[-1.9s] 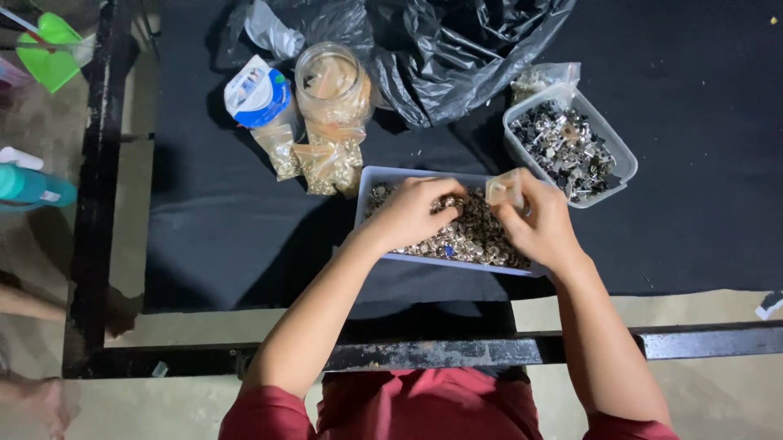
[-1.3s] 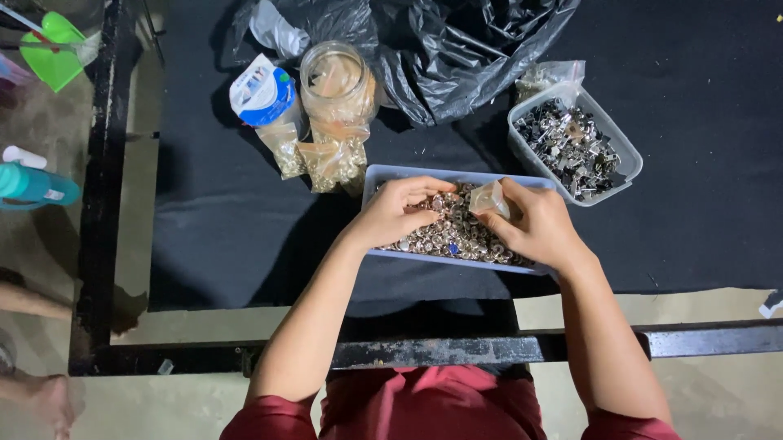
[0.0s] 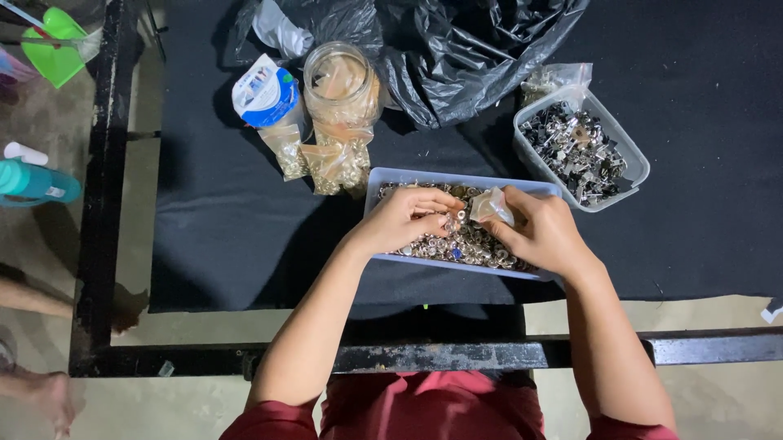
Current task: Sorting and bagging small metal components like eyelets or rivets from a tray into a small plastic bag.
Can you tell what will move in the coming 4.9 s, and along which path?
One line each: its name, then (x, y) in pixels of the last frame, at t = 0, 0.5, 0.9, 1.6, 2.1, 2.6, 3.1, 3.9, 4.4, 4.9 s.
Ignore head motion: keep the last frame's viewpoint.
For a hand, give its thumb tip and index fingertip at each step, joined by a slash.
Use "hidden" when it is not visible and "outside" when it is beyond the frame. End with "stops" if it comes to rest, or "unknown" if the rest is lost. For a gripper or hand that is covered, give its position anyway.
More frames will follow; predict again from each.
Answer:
small clear plastic zip bag: (489, 207) (488, 207) (488, 208) (486, 207) (484, 209) (485, 207) (484, 210) (482, 210) (471, 216) (474, 214)
left hand: (448, 222)/(464, 205) (445, 206)/(462, 199) (426, 200)/(458, 179) (427, 219)/(436, 202) (446, 218)/(453, 196) (456, 221)/(464, 216) (460, 223)/(461, 211) (462, 227)/(462, 220) (456, 212)/(468, 205) (456, 211)/(468, 210)

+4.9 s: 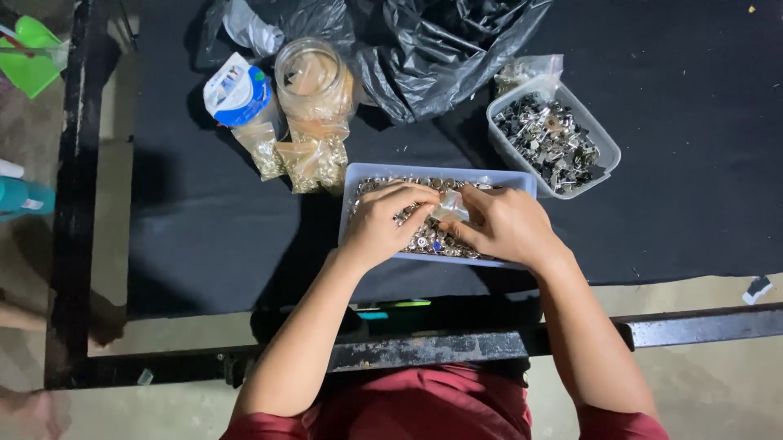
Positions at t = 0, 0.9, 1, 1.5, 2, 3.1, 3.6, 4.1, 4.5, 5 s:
small clear plastic zip bag: (450, 207) (524, 184) (533, 191) (505, 194) (460, 206) (446, 216) (466, 203) (458, 222) (479, 202) (477, 203)
left hand: (430, 203)/(442, 201) (479, 225)/(487, 222) (497, 249)/(512, 231) (507, 249)/(498, 235) (423, 207)/(429, 195) (420, 236)/(425, 199) (402, 201)/(416, 185) (390, 189)/(413, 179) (388, 195)/(414, 196) (418, 209)/(415, 204)
right hand: (452, 228)/(474, 219) (512, 184)/(515, 197) (519, 191)/(526, 201) (497, 197)/(504, 209) (440, 227)/(460, 216) (449, 237)/(464, 219) (456, 216)/(463, 206) (471, 231)/(453, 204) (462, 204)/(469, 202) (459, 203)/(470, 207)

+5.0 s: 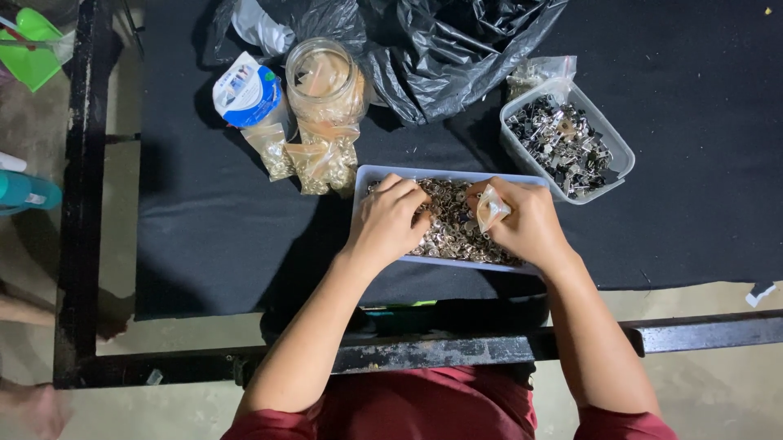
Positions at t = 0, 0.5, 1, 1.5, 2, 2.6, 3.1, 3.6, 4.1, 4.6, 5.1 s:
small clear plastic zip bag: (491, 208) (484, 205) (484, 219) (462, 213) (466, 201) (515, 198) (513, 198) (503, 196) (475, 200) (471, 204) (467, 208)
left hand: (428, 212)/(425, 206) (441, 206)/(444, 209) (451, 214)/(459, 206) (454, 212)/(463, 188) (432, 209)/(453, 189) (498, 242)/(498, 214) (448, 219)/(452, 218) (422, 196)/(434, 195) (442, 208)/(450, 208) (446, 205)/(453, 205) (457, 205)/(462, 200)
right hand: (472, 207)/(483, 211) (473, 210)/(485, 206) (461, 217)/(461, 218) (446, 234)/(461, 213) (445, 224)/(471, 209) (487, 198)/(499, 186) (489, 199)/(499, 189) (481, 200)/(489, 190) (470, 217)/(474, 190) (467, 218)/(471, 191) (463, 220)/(466, 199)

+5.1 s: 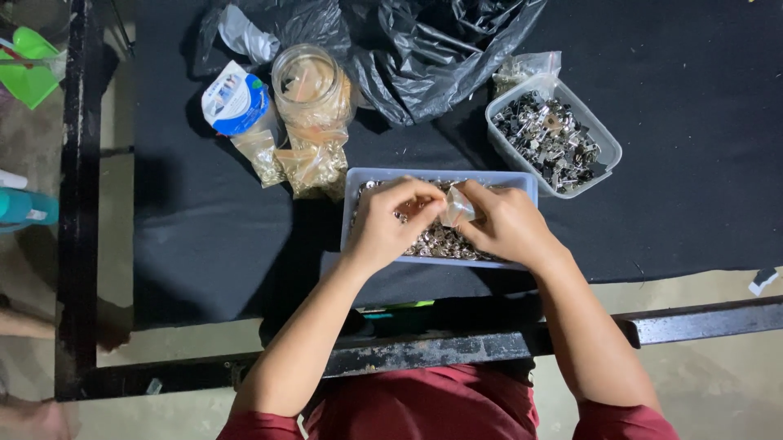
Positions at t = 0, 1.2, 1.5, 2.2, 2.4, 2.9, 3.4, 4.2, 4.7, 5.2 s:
small clear plastic zip bag: (455, 207) (424, 203) (402, 188) (389, 190) (377, 190) (366, 184) (344, 175) (358, 176) (355, 174) (349, 174)
left hand: (443, 203)/(447, 198) (424, 201)/(439, 184) (408, 189)/(412, 187) (403, 194)/(398, 205) (385, 184)/(397, 190) (372, 180)/(386, 189) (327, 161)/(360, 167) (355, 171)/(373, 179) (348, 168)/(372, 174) (338, 164)/(362, 166)
right hand: (452, 219)/(455, 198) (450, 226)/(445, 192) (430, 253)/(428, 210) (449, 225)/(441, 210) (449, 213)/(440, 206) (442, 217)/(440, 211) (391, 247)/(374, 229) (448, 230)/(435, 224) (444, 219)/(433, 212) (364, 244)/(368, 204)

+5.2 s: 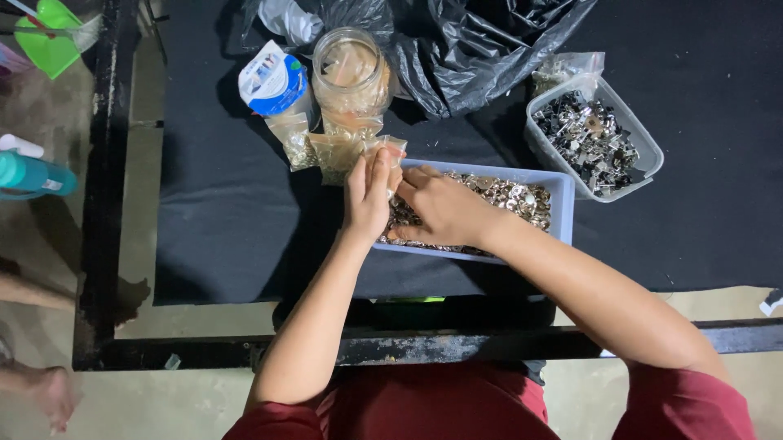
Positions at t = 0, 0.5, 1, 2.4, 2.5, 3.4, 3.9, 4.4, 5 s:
small clear plastic zip bag: (387, 160) (389, 159) (398, 161) (419, 174) (419, 175) (413, 164) stops
left hand: (377, 149)/(399, 153) (385, 150)/(400, 155) (402, 157)/(405, 164) (433, 173)/(435, 177) (432, 172)/(435, 177) (417, 157)/(421, 175) (416, 164)/(417, 184) (421, 167)/(427, 175) (421, 171)/(427, 174)
right hand: (394, 233)/(398, 194) (387, 239)/(402, 196) (385, 238)/(412, 211) (517, 208)/(499, 196) (525, 206)/(503, 195) (447, 223)/(436, 195) (451, 226)/(433, 202) (494, 202)/(510, 184) (465, 213)/(460, 198)

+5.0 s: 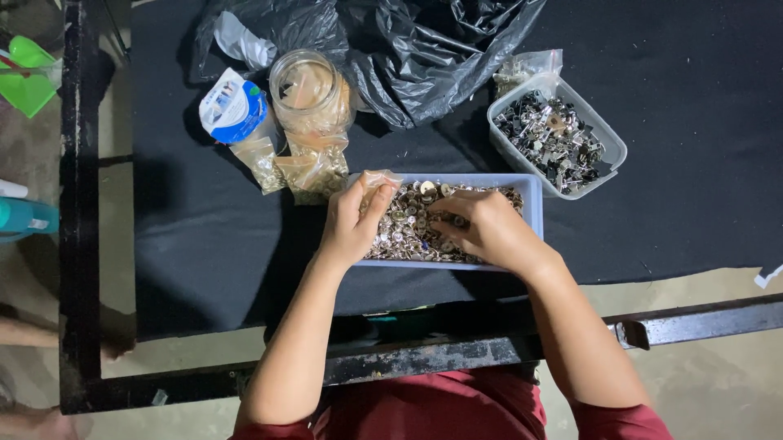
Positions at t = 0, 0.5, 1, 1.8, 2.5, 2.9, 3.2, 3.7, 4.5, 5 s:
small clear plastic zip bag: (380, 187) (386, 190) (389, 192) (395, 193) (455, 198) (451, 198) (457, 199) (447, 189) stops
left hand: (386, 189)/(393, 190) (391, 196)/(388, 203) (400, 192)/(390, 201) (408, 198)/(407, 191) (466, 211)/(459, 199) (459, 210)/(457, 192) (462, 215)/(463, 186) (451, 199)/(457, 179) stops
right hand: (434, 226)/(428, 211) (455, 203)/(445, 193) (452, 215)/(445, 201) (487, 215)/(482, 216) (484, 206)/(481, 206) (491, 196)/(485, 186) (480, 196)/(479, 192) (494, 188)/(489, 179) (466, 218)/(465, 204) (467, 208)/(461, 204)

